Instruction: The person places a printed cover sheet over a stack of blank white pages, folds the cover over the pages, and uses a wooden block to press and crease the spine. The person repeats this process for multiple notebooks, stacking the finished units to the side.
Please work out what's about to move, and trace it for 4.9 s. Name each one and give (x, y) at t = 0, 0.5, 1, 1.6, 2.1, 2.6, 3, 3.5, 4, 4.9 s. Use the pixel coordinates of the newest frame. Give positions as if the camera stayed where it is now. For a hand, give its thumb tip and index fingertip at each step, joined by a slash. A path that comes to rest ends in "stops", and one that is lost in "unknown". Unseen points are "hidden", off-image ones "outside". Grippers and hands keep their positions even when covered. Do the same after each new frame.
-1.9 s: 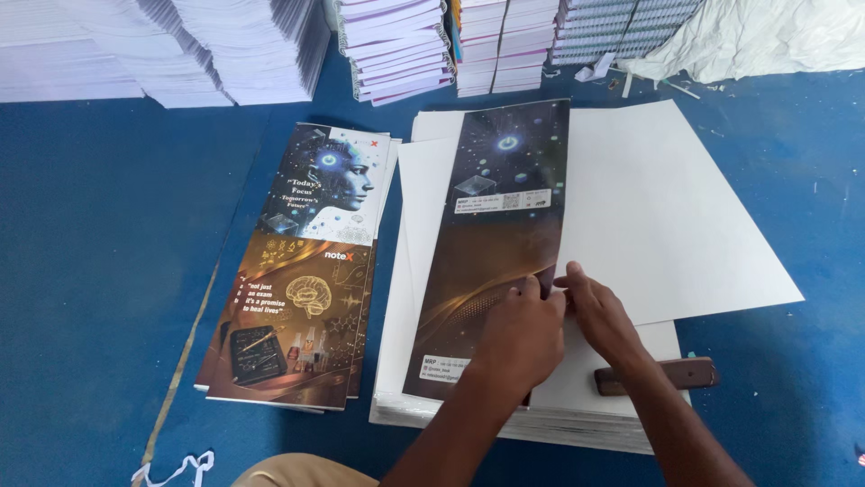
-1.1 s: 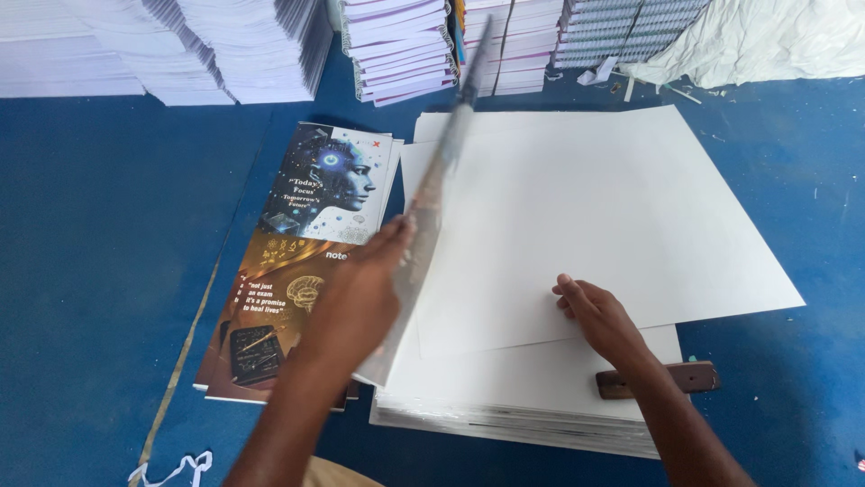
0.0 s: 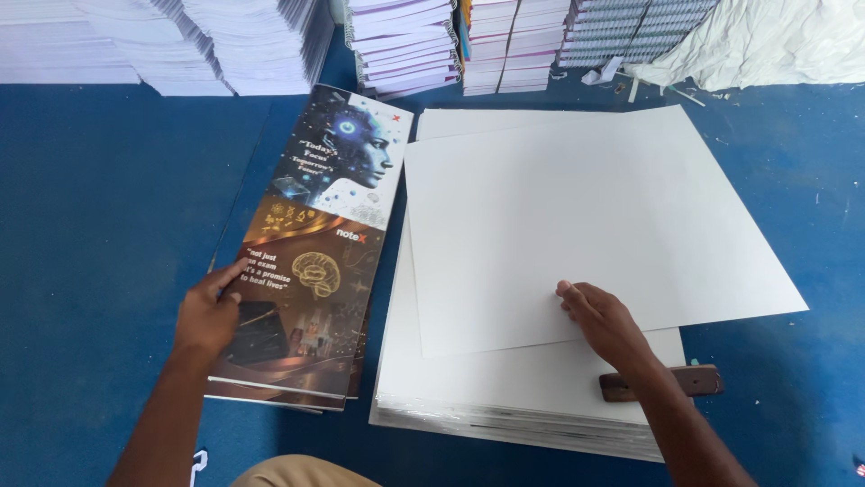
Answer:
folded printed notebook cover: (319, 227) (313, 244) (307, 239) stops
printed cover sheet with white reverse: (585, 223) (585, 223) (585, 223) (585, 223) (585, 223) (584, 220) (582, 220) (574, 220) (566, 220) (544, 211)
left hand: (237, 293)/(245, 255) (225, 314)/(234, 278) (242, 306)/(236, 282) (380, 290)/(371, 271) (410, 298)/(398, 280) (439, 309)/(437, 302) (435, 307)/(423, 289) (421, 300)/(425, 306) (411, 297)/(414, 305) (385, 276)/(396, 275)
right hand: (566, 287)/(563, 296) (565, 290)/(566, 297) (560, 301)/(559, 298) (558, 303)/(559, 298) (557, 303)/(558, 299) (554, 303)/(557, 299) (544, 316)/(554, 303) (598, 306)/(611, 285) (711, 301)/(758, 309) (727, 291)/(747, 285)

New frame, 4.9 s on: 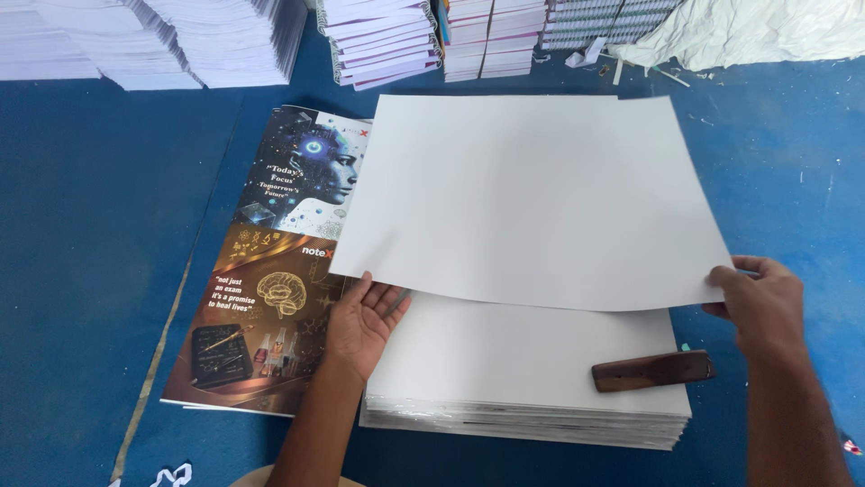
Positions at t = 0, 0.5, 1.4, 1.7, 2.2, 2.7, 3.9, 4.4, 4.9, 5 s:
printed cover sheet with white reverse: (527, 200) (497, 201) (465, 212) (459, 210) (466, 222) (476, 227) (501, 239) (520, 245) (536, 246) (541, 246)
left hand: (367, 275)/(379, 272) (397, 286)/(398, 273) (435, 299)/(372, 276) (424, 303)/(365, 273) (405, 309)/(358, 274) (394, 309)/(356, 262) (385, 296)/(365, 260) (394, 296)/(372, 256) (400, 293)/(385, 252) (405, 293)/(391, 252)
right hand: (713, 274)/(733, 266) (624, 307)/(632, 308) (528, 337)/(539, 341) (547, 302)/(550, 323) (614, 270)/(624, 271) (664, 265)/(684, 259) (673, 282)/(675, 283) (682, 283)/(685, 271) (694, 283)/(701, 286) (699, 283)/(708, 287)

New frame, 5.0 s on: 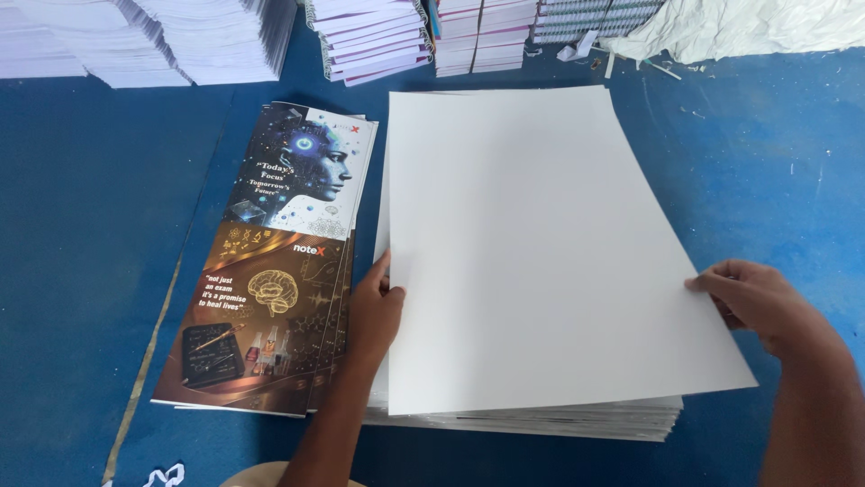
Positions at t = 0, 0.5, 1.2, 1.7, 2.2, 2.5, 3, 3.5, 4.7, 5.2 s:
printed cover sheet with white reverse: (537, 243) (563, 245) (589, 245) (591, 243) (590, 238) (579, 233) (586, 232) (602, 222) (574, 234) (565, 224)
left hand: (400, 291)/(386, 250) (420, 285)/(406, 249) (447, 278)/(430, 248) (453, 276)/(433, 249) (456, 277)/(436, 252) (456, 277)/(435, 248) (453, 275)/(435, 246) (453, 276)/(436, 246) (462, 276)/(444, 245) (461, 276)/(444, 245)
right hand: (694, 280)/(702, 284) (718, 268)/(725, 282) (734, 241)/(738, 252) (722, 214)/(719, 222) (701, 204)/(682, 171) (643, 223)/(665, 185) (654, 216)/(661, 177) (768, 129)/(730, 130) (606, 200)/(596, 162) (558, 224)/(581, 170)

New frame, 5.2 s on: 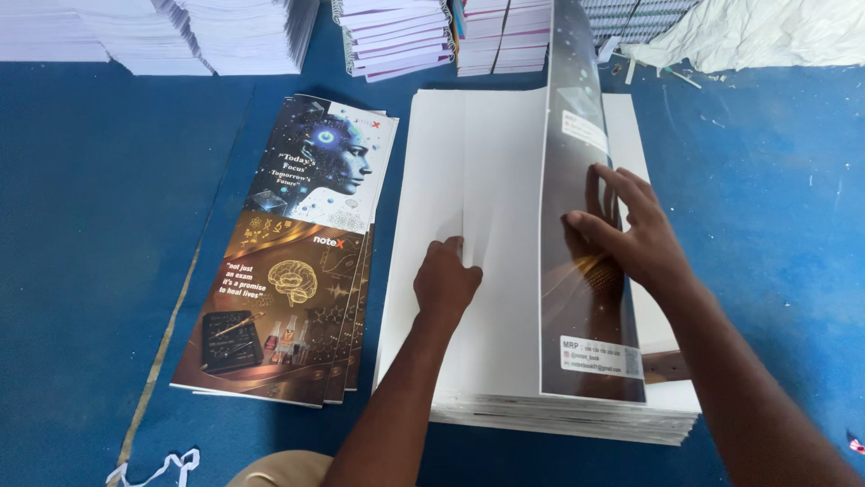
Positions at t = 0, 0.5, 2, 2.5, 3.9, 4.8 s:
printed cover sheet with white reverse: (581, 223) (553, 212) (532, 223) stops
left hand: (473, 273)/(457, 241) (471, 228)/(465, 263) (475, 248)/(462, 250) (471, 251)/(462, 245) (493, 260)/(485, 237) (501, 286)/(508, 227)
right hand: (576, 222)/(600, 170) (525, 242)/(552, 184) (528, 236)/(552, 185) (524, 237)/(549, 189) (522, 243)/(545, 197) (519, 246)/(543, 209)

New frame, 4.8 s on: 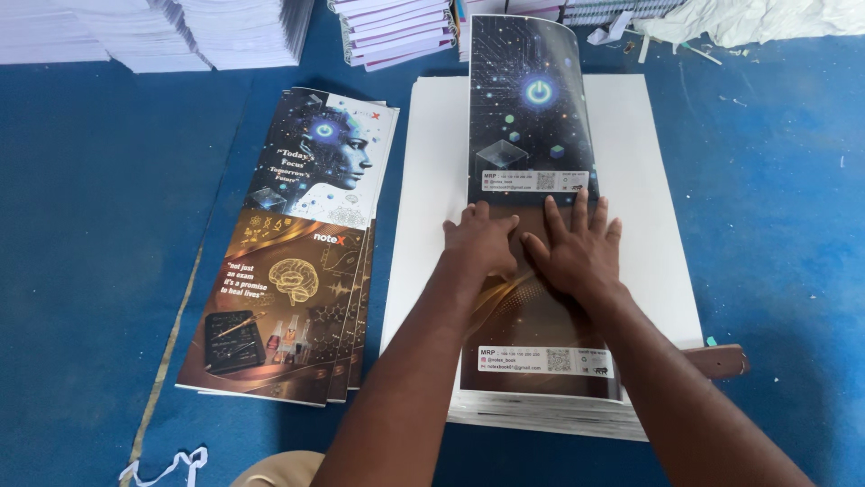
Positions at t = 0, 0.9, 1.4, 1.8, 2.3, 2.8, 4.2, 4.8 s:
dark wooden block: (711, 361) (711, 361) (711, 361) (677, 379) (675, 372) (667, 269) (599, 210) (594, 177)
left hand: (509, 278)/(515, 217) (510, 286)/(517, 214) (507, 285)/(516, 215) (513, 288)/(516, 216) (530, 283)/(516, 217) (526, 287)/(515, 213) (519, 301)/(516, 204) (519, 299)/(519, 203)
right hand: (527, 236)/(551, 197) (579, 255)/(578, 220) (635, 310)/(625, 289) (667, 368)/(651, 341) (677, 373)/(668, 352) (663, 276)/(648, 254) (594, 227)/(587, 204) (593, 197)/(586, 176)

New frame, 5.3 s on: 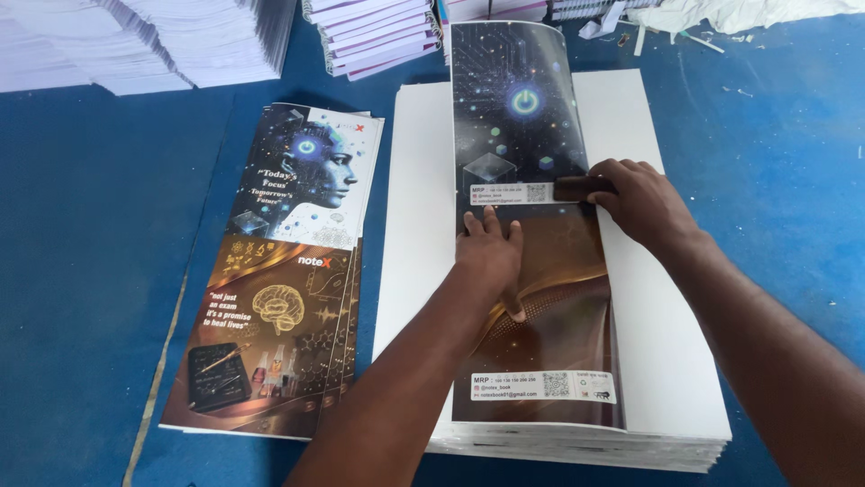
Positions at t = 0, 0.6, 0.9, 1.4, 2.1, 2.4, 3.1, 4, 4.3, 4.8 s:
dark wooden block: (587, 188) (586, 168) (584, 157) (580, 143) (579, 121) (578, 111) (578, 88) (580, 86) (573, 103) (577, 129)
right hand: (590, 195)/(595, 175) (590, 175)/(595, 155) (587, 165)/(595, 147) (583, 152)/(594, 136) (580, 129)/(594, 119) (580, 120)/(594, 108) (578, 99)/(594, 89) (580, 97)/(594, 89) (575, 112)/(587, 97) (580, 137)/(589, 122)

